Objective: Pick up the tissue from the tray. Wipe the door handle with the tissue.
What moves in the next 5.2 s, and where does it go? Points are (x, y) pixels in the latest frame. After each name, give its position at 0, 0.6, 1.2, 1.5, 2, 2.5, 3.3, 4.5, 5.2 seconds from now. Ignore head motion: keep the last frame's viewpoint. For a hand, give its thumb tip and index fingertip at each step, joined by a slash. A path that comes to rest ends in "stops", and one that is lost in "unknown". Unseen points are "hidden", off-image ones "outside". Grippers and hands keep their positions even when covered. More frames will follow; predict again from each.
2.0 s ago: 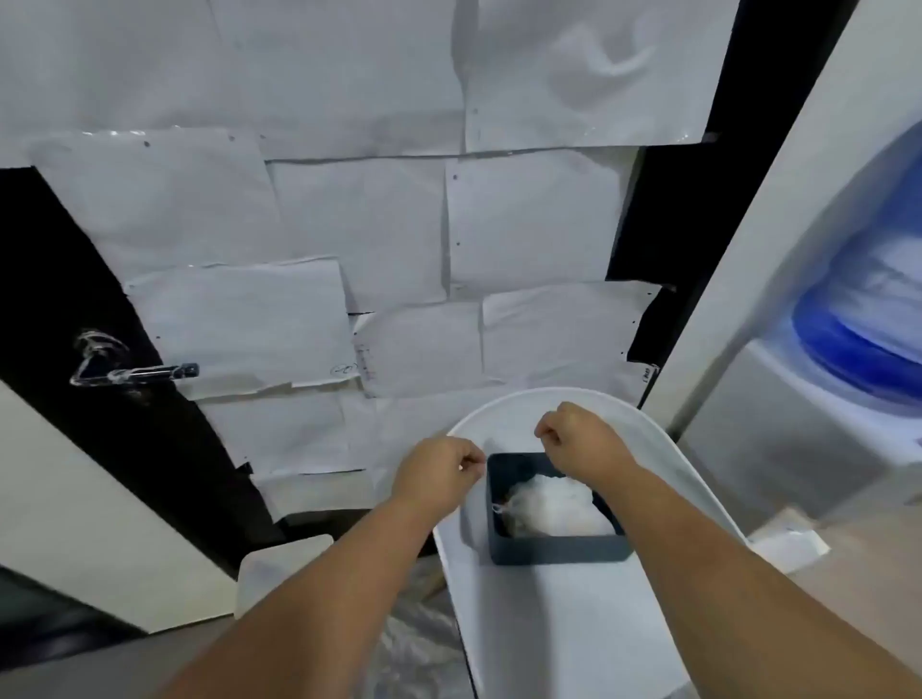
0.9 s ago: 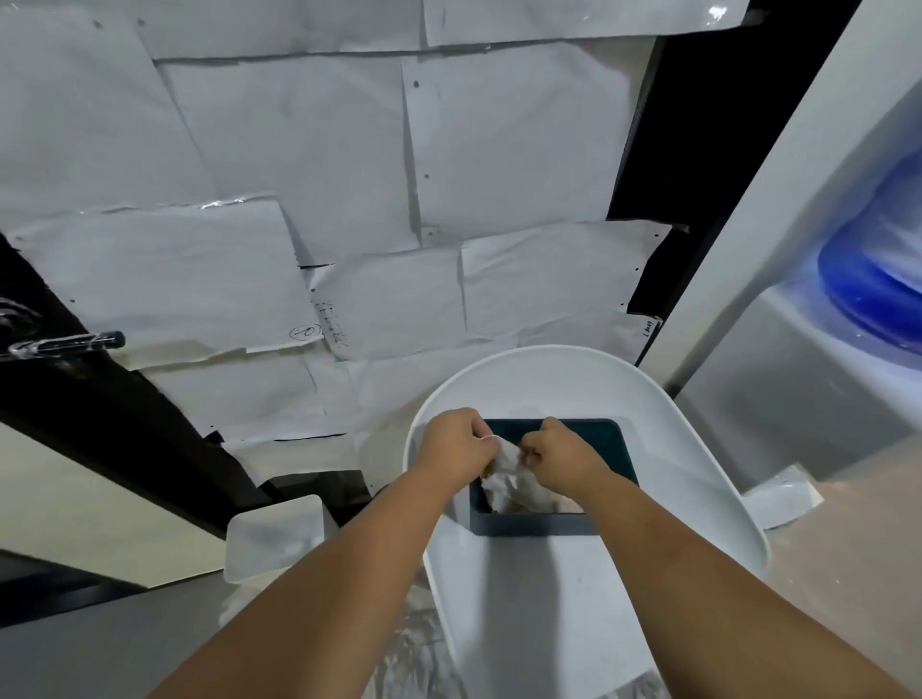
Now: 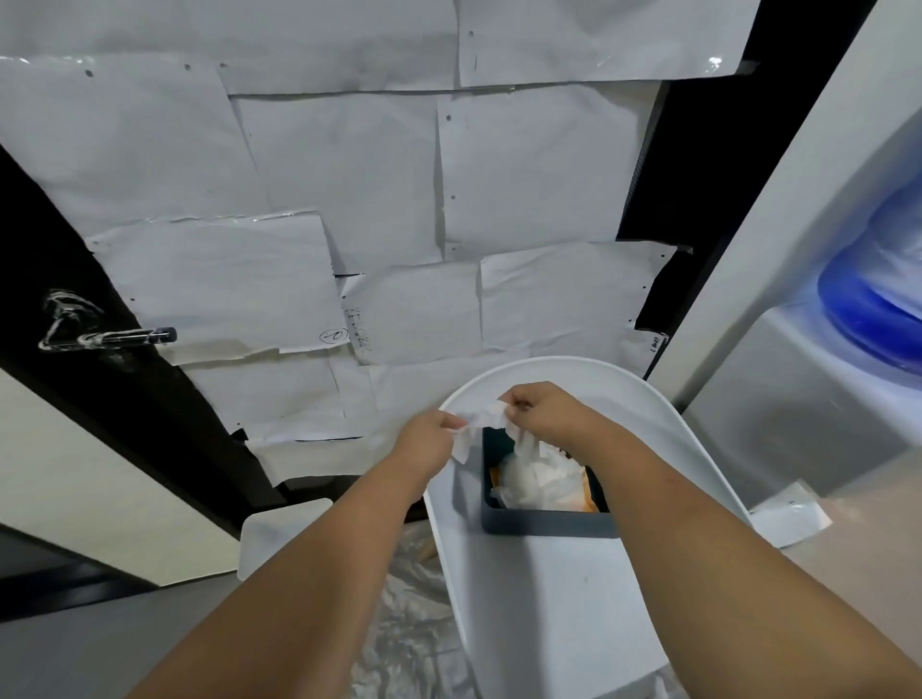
white tissue: (490, 422) (327, 430) (35, 419) (3, 400) outside outside outside hidden (109, 333)
left hand: (435, 447)/(464, 427) (288, 426)/(303, 427) (19, 391)/(55, 413) outside/(14, 419) (9, 328)/(14, 358) (13, 341)/(19, 349) outside outside outside
right hand: (512, 408)/(502, 420) (359, 413)/(355, 407) (113, 379)/(124, 404) (57, 351)/(91, 370) (44, 270)/(37, 290) (40, 265)/(29, 267) (23, 303)/(24, 298) (174, 361)/(147, 353) (168, 344)/(164, 335)

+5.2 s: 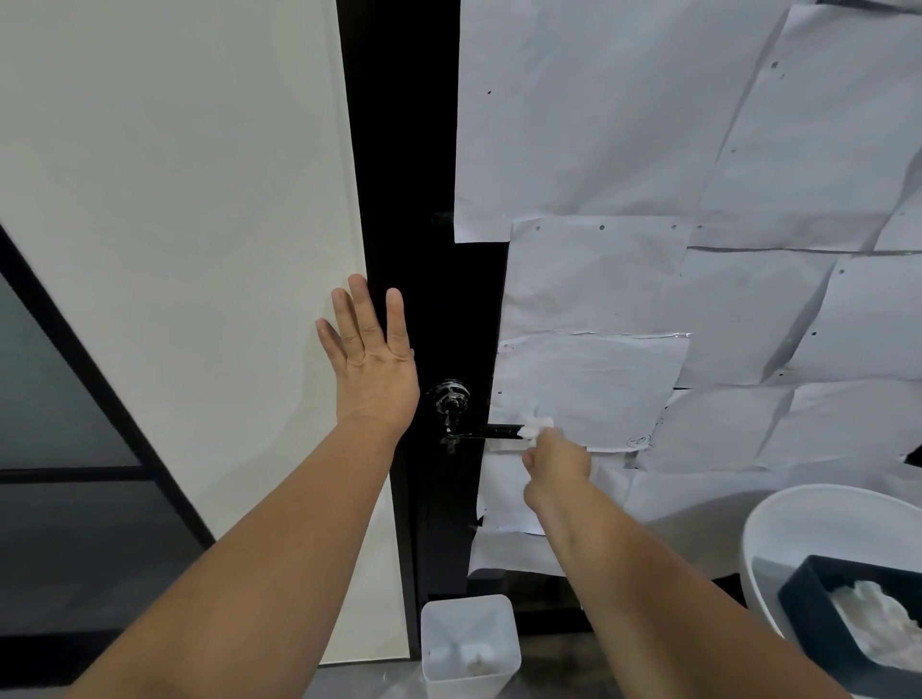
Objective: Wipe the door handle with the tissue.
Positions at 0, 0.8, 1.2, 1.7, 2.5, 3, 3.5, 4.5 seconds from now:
white tissue: (533, 429) (469, 438) (488, 428) (458, 435) (454, 438) (458, 437) (455, 436) hidden
left hand: (392, 361)/(377, 285) (390, 361)/(381, 286) (388, 364)/(406, 289) (391, 364)/(398, 286) (405, 355)/(346, 287) stops
right hand: (544, 440)/(540, 431) (503, 458)/(486, 450) (517, 441)/(504, 439) (494, 451)/(473, 446) (491, 444)/(474, 440) (494, 451)/(475, 445) (487, 449)/(468, 444) (460, 442)/(451, 448)

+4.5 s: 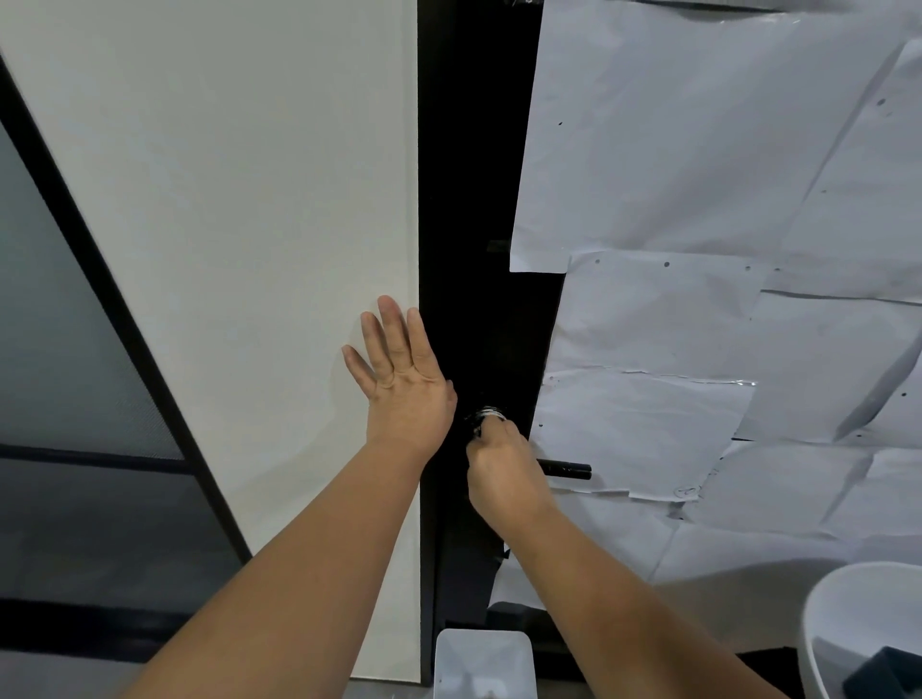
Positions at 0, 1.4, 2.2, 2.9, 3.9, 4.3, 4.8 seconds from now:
white tissue: hidden (484, 436) (482, 462) (490, 461) (477, 443) (476, 459) (476, 463)
right hand: (496, 474)/(486, 481) (508, 450)/(495, 451) (523, 487)/(499, 467) (535, 495)/(510, 474) (512, 467)/(490, 454) (510, 478)/(494, 469) (523, 491)/(500, 479)

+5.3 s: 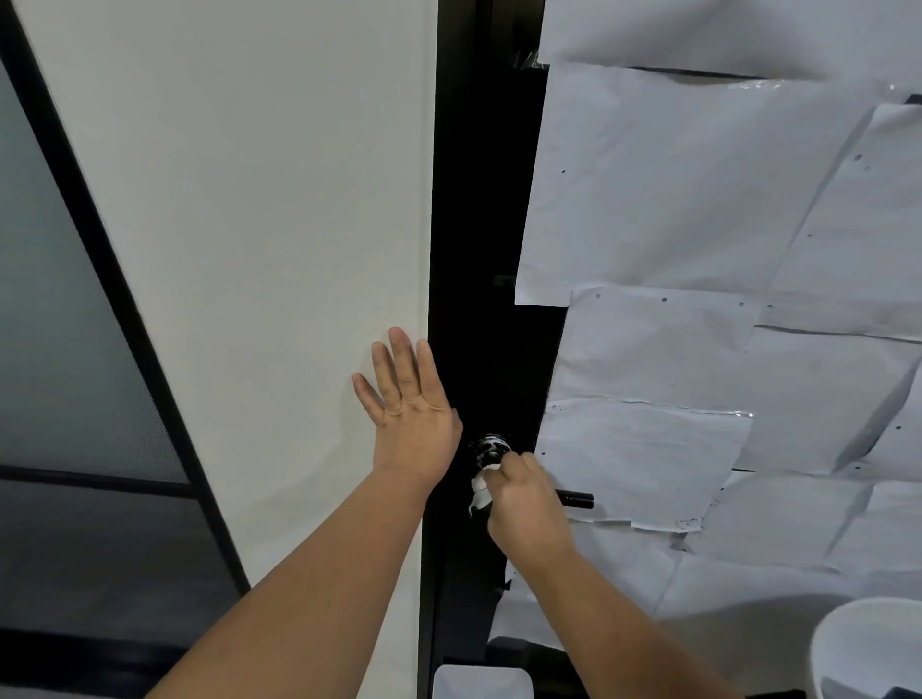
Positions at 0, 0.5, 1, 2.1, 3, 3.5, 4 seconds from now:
white tissue: (481, 491) (493, 461) (492, 472) (515, 485) (531, 487) (507, 472) (489, 461)
left hand: (453, 405)/(402, 340) (453, 404)/(402, 340) (452, 404)/(402, 340) (453, 402)/(403, 340) (454, 404)/(408, 341) (450, 440)/(428, 381) (461, 449)/(469, 441)
right hand: (523, 515)/(497, 500) (520, 463)/(502, 462) (521, 497)/(502, 478) (548, 526)/(519, 494) (565, 539)/(541, 512) (521, 477)/(511, 456) (504, 465)/(502, 457)

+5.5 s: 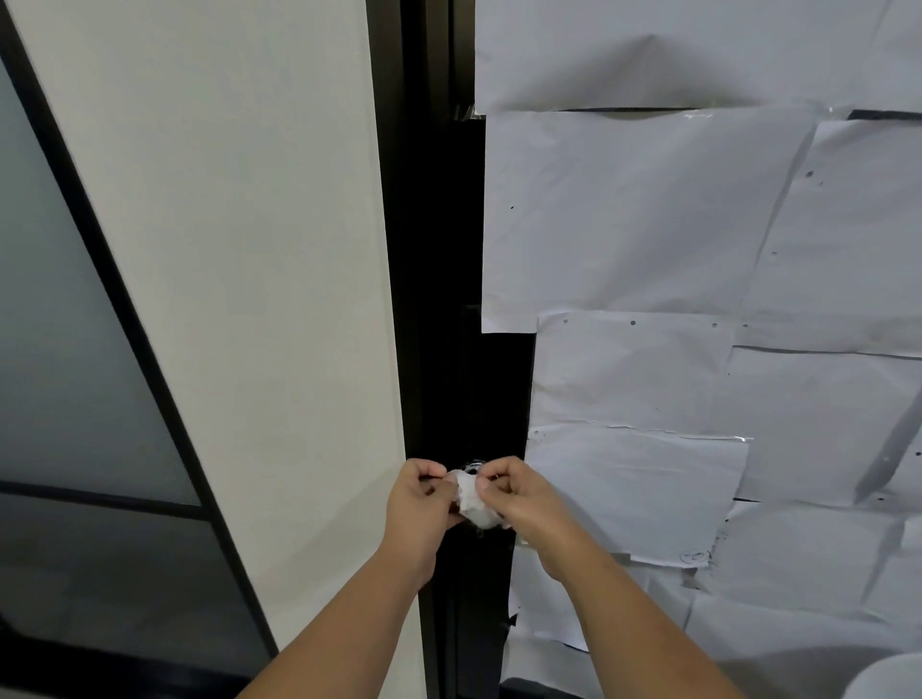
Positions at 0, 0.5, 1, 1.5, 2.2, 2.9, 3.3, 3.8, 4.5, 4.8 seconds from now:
white tissue: (474, 499) (477, 502) (486, 495) (454, 484) (486, 468) (491, 472) (503, 476) (491, 470) (468, 469) (465, 472)
left hand: (449, 485)/(447, 475) (468, 483)/(468, 466) (446, 490)/(459, 493) (431, 450)/(434, 470) (466, 462)/(480, 460) (470, 495)/(482, 482) (480, 482)/(493, 473) (471, 471)/(484, 468) (459, 478)/(464, 473) (459, 480)/(465, 493)
right hand: (478, 482)/(476, 480) (500, 489)/(496, 494) (527, 481)/(510, 486) (514, 487)/(503, 482) (533, 527)/(515, 518) (533, 529)/(517, 519) (531, 523)/(520, 520) stops

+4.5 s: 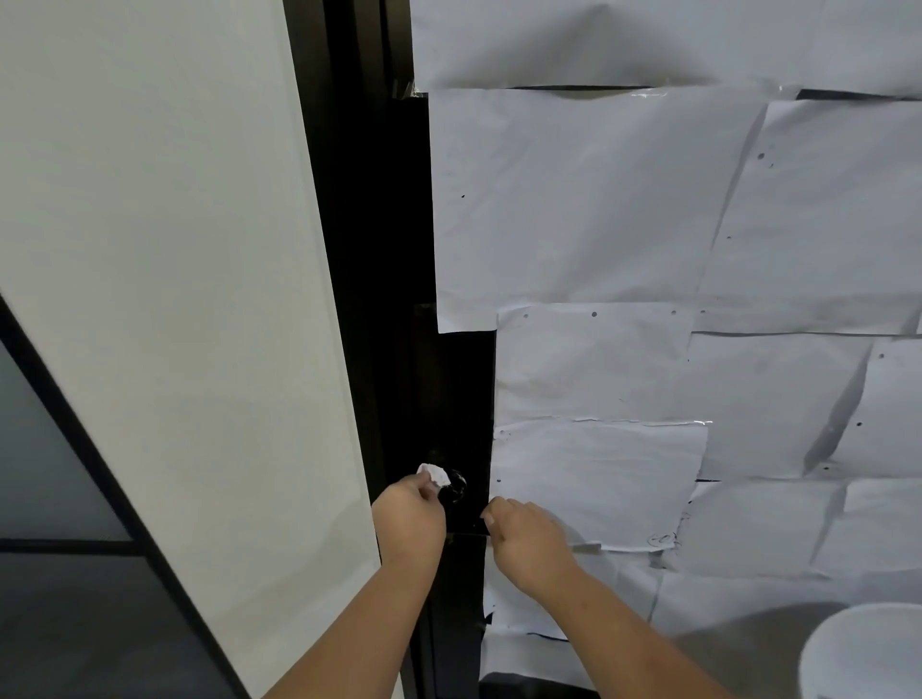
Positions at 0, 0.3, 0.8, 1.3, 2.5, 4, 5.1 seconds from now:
white tissue: (434, 476) (430, 479) (446, 500) (456, 501) (436, 487) (433, 468) (440, 477)
left hand: (424, 486)/(429, 479) (425, 488)/(432, 500) (440, 493)/(450, 498) (434, 493)/(448, 496) (455, 492)/(454, 502) (440, 471)/(435, 476) (430, 478)/(433, 497)

